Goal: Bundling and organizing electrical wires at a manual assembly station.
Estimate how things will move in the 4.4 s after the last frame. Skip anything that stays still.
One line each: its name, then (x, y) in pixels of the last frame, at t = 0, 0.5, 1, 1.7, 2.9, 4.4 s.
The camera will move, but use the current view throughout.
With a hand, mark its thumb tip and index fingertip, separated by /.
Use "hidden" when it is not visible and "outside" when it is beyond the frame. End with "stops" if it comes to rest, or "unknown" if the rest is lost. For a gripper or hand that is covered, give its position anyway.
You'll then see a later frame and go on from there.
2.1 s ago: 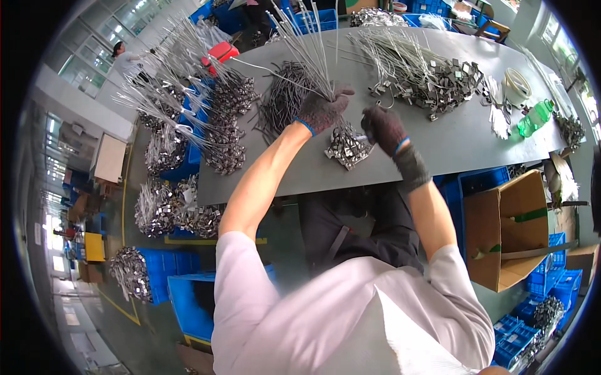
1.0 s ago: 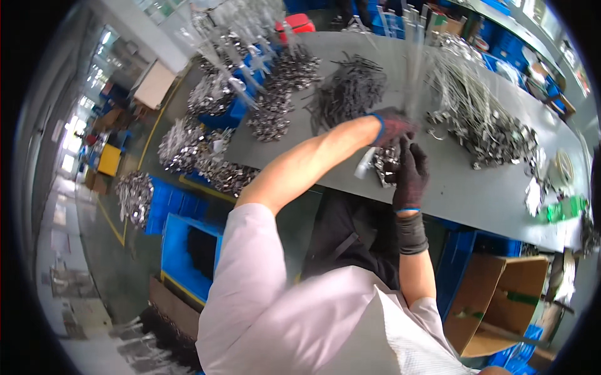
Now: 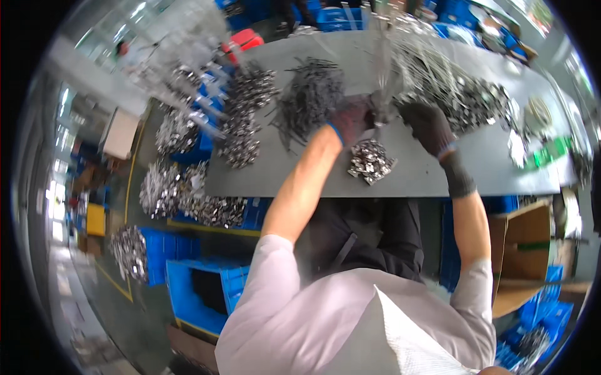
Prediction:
bundle of sleeved wires with metal terminals: (378, 114) (365, 118) (373, 121) (369, 114) (371, 115) (417, 139)
white tie strip: (381, 120) (373, 109) (375, 123) (370, 115) (373, 117) hidden
left hand: (375, 95)/(379, 101) (381, 96)/(383, 102) (379, 112)/(379, 108) (345, 89)/(353, 104) (368, 111)/(365, 105) (325, 90)/(316, 84)
right hand: (404, 113)/(400, 111) (384, 114)/(380, 110) (382, 123)/(373, 113) (394, 123)/(394, 121) (382, 127)/(374, 122) (419, 128)/(413, 133)

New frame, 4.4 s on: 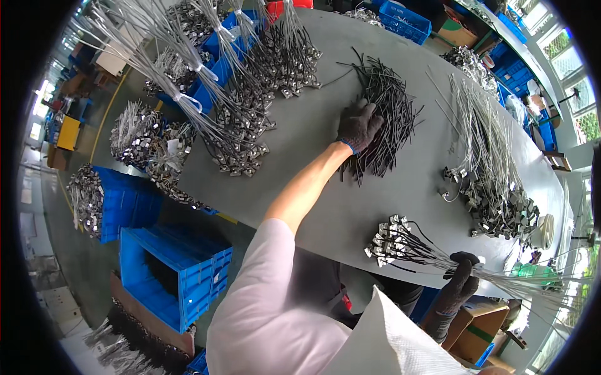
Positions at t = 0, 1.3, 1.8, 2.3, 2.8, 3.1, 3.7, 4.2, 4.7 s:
bundle of sleeved wires with metal terminals: (460, 268) (417, 186) outside outside (313, 287) (282, 96) (251, 23) stops
left hand: (379, 117)/(371, 102) (458, 196)/(451, 184) unknown
right hand: (469, 260)/(459, 255) (425, 269)/(442, 253) (423, 291)/(424, 285) (422, 285)/(422, 278) (418, 244)/(421, 237) (414, 236)/(419, 228) (416, 236)/(419, 231) (418, 232)/(425, 226) (440, 211)/(433, 211)

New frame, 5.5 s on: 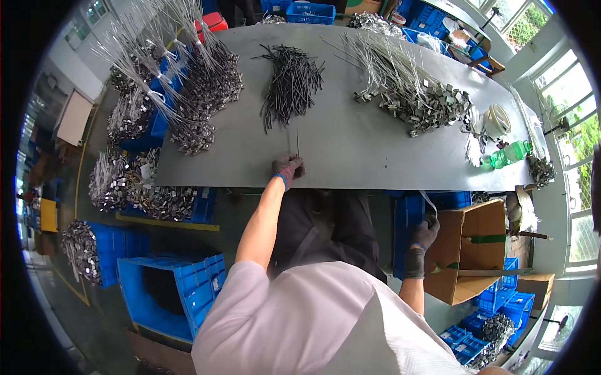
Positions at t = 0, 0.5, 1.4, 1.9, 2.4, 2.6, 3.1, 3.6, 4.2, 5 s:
white wire with metal terminal: (424, 195) (376, 170) (378, 178) (353, 113) (334, 93) stops
black sleeve tube: (298, 142) (327, 141) (351, 98) (356, 150) (337, 123) stops
white wire with metal terminal: hidden hidden hidden hidden hidden hidden hidden (397, 135) (366, 158) (363, 109)
black sleeve tube: hidden hidden hidden hidden hidden hidden hidden (271, 135) (341, 124) (372, 133)
left hand: (301, 158)/(301, 158) (343, 156)/(343, 156) (362, 121)/(361, 128) (363, 173)/(365, 176) (321, 134)/(312, 131) (280, 124)/(266, 126) (267, 133)/(261, 133) (278, 143)/(277, 144) (361, 137)/(361, 139) (374, 149)/(372, 157)
right hand: (424, 221)/(427, 218) (392, 247)/(391, 246) (387, 250)/(388, 250) (365, 172)/(369, 161) (388, 116)/(393, 104) (387, 116)/(391, 104) (380, 116)/(386, 116) (398, 172)/(395, 174) (396, 241)/(394, 238) (386, 198)/(380, 198)

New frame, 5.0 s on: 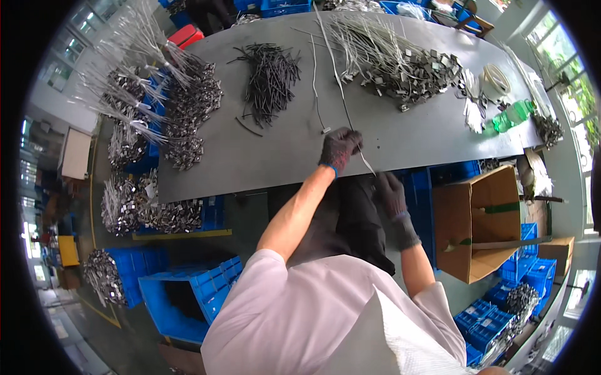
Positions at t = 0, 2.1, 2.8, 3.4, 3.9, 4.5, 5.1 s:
white wire with metal terminal: (342, 92) (319, 82) stops
black sleeve tube: (348, 117) (330, 112) stops
white wire with metal terminal: hidden (363, 94) (386, 157) (367, 161) (350, 97) (326, 88) (332, 77)
black sleeve tube: hidden (278, 137) (305, 112) (337, 86) (366, 126) (337, 126) (325, 109)
left hand: (358, 132)/(358, 140) (278, 152)/(278, 153) (363, 133)/(363, 132) (346, 107)/(346, 106) (376, 144)/(376, 146) (350, 151)/(352, 157) (288, 118)/(281, 124)
right hand: (382, 181)/(376, 181) (362, 133)/(355, 134) (399, 242)/(400, 241) (395, 239)/(396, 238) (377, 172)/(380, 161) (358, 143)/(347, 145) (363, 114)/(360, 120)

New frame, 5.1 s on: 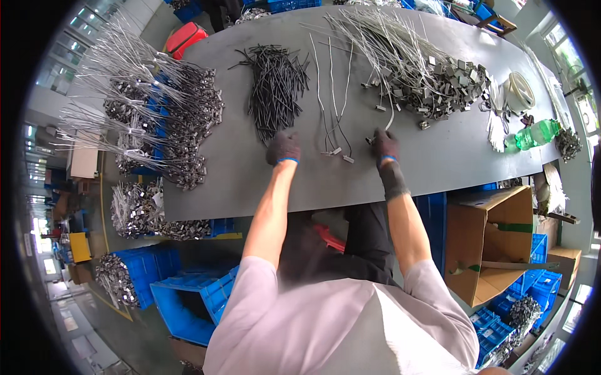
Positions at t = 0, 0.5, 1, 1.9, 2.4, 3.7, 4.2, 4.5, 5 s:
white wire with metal terminal: (390, 101) (407, 156) (368, 164) (358, 89) (330, 89) (330, 89) hidden hidden hidden
black sleeve tube: hidden (284, 139) (329, 131) (377, 147) (341, 132) (341, 132) hidden hidden hidden
white wire with metal terminal: hidden hidden hidden hidden hidden (399, 176) (374, 195) (375, 171) (332, 87)
black sleeve tube: hidden hidden hidden hidden hidden hidden (315, 126) (356, 136) (348, 134)
left hand: (296, 135)/(289, 141) (300, 146)/(300, 152) (360, 143)/(360, 143) (384, 180)/(384, 184) (349, 151)/(350, 156) (348, 167)/(349, 163) (330, 140)/(329, 134) (371, 161)/(368, 164) (365, 166)/(357, 168)
right hand: (379, 130)/(375, 135) (405, 227)/(409, 218) (402, 251)/(400, 248) (382, 184)/(384, 174) (363, 144)/(370, 128) (410, 259)/(409, 257) (409, 255)/(410, 254) (397, 237)/(395, 234) (376, 163)/(374, 156)

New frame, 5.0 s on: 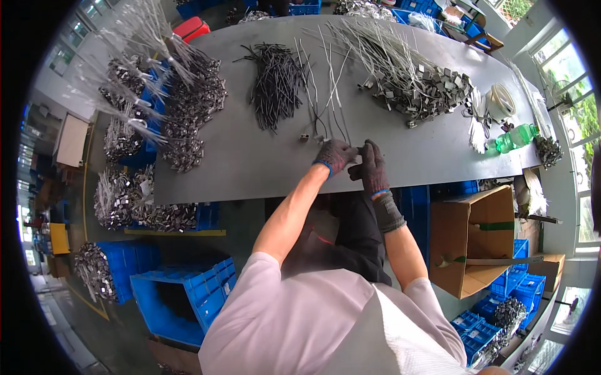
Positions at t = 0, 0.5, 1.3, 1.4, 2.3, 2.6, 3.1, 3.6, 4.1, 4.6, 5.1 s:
white wire with metal terminal: hidden hidden (389, 119) (384, 148) (373, 181) (367, 162) (340, 88) (324, 84) stops
black sleeve tube: hidden hidden (273, 136) (284, 136) (329, 113) (346, 116) (354, 133) (336, 127) (336, 127) (336, 127) hidden
white wire with metal terminal: hidden hidden hidden hidden hidden hidden hidden hidden (424, 146) (395, 185) (357, 168)
black sleeve tube: hidden hidden hidden hidden hidden hidden hidden hidden hidden (280, 141) (281, 101)
left hand: (359, 155)/(351, 157) (332, 131)/(327, 126) (276, 141)/(277, 146) (284, 151)/(285, 154) (338, 116)/(341, 118) (360, 135)/(358, 142) (365, 157)/(365, 162) (268, 124)/(255, 123) (265, 131)/(260, 132) (292, 149)/(291, 151) (308, 114)/(309, 112)
right hand: (369, 152)/(367, 148) (354, 100)/(360, 88) (388, 170)/(386, 170) (396, 226)/(397, 221) (394, 251)/(393, 250) (388, 238)/(389, 236) (367, 153)/(371, 145) (404, 121)/(413, 121) (409, 210)/(412, 205) (394, 264)/(392, 263) (392, 240)/(390, 239)

